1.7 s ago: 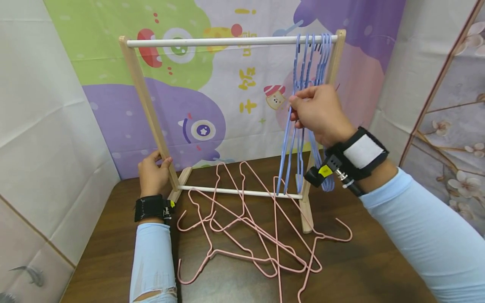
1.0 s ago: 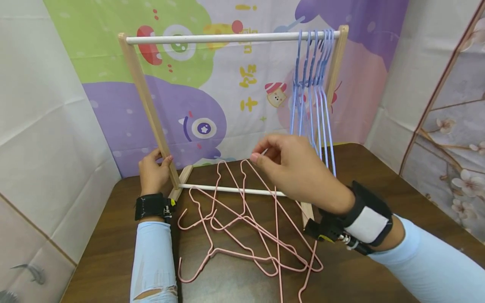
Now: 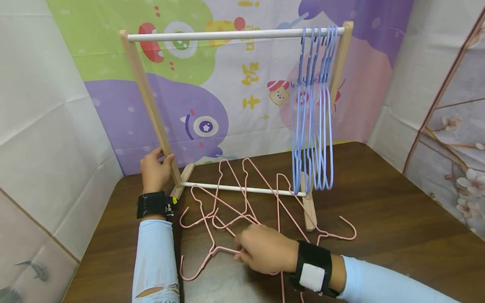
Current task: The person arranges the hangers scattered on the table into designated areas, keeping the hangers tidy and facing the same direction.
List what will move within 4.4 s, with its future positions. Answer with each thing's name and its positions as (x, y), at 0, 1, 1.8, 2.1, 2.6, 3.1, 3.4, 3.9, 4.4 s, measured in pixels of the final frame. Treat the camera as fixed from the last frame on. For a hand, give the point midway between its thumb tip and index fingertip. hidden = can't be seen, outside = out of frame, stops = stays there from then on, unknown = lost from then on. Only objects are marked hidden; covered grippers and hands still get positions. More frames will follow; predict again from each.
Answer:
pink clothes hanger: (233, 237) (234, 230) (236, 217) (229, 211) (246, 148) (266, 122) (271, 121) (275, 124) (282, 123)
right hand: (238, 251) (243, 242) (227, 209) (219, 195) (236, 131) (257, 107) (263, 108) (267, 113) (241, 148)

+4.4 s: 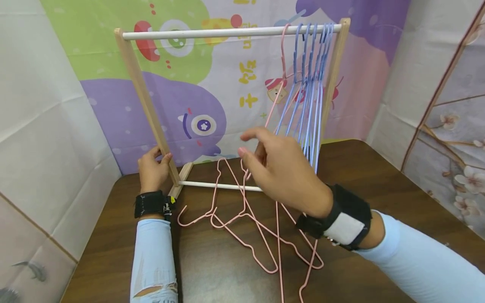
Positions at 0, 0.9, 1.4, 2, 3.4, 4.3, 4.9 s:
pink clothes hanger: (294, 237) (294, 237) (294, 237) (290, 235) (255, 227) (215, 206) (215, 190)
right hand: (237, 147) (274, 222) (302, 227) (307, 228) (248, 201) (208, 188) (207, 160)

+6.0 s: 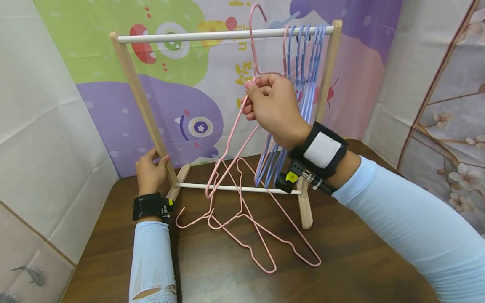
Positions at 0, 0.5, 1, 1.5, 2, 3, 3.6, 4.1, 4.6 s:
pink clothes hanger: (246, 122) (255, 128) (257, 126) (259, 127) (268, 127) stops
right hand: (245, 89) (258, 93) (260, 89) (260, 95) (256, 114) (223, 216) (248, 213) (257, 224) (255, 223)

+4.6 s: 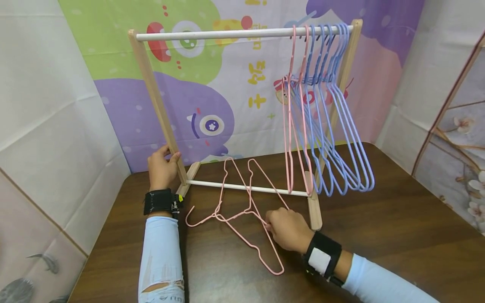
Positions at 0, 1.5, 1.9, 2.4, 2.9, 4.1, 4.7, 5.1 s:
pink clothes hanger: (271, 211) (244, 224) (251, 192) (268, 148) (279, 127) (268, 123) stops
right hand: (264, 223) (237, 200) (243, 166) (261, 123) (273, 103) (264, 141) (228, 215) (231, 224)

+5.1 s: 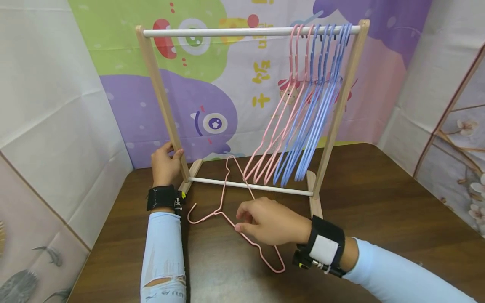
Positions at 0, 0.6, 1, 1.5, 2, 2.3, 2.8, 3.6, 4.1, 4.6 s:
pink clothes hanger: (241, 213) (242, 215) (242, 217) (245, 207) (239, 203) (224, 199) (208, 174) (223, 118) (252, 91) (265, 97)
right hand: (235, 222) (248, 241) (249, 242) (252, 230) (232, 220) (218, 220) (190, 197) (189, 139) (216, 111) (230, 116)

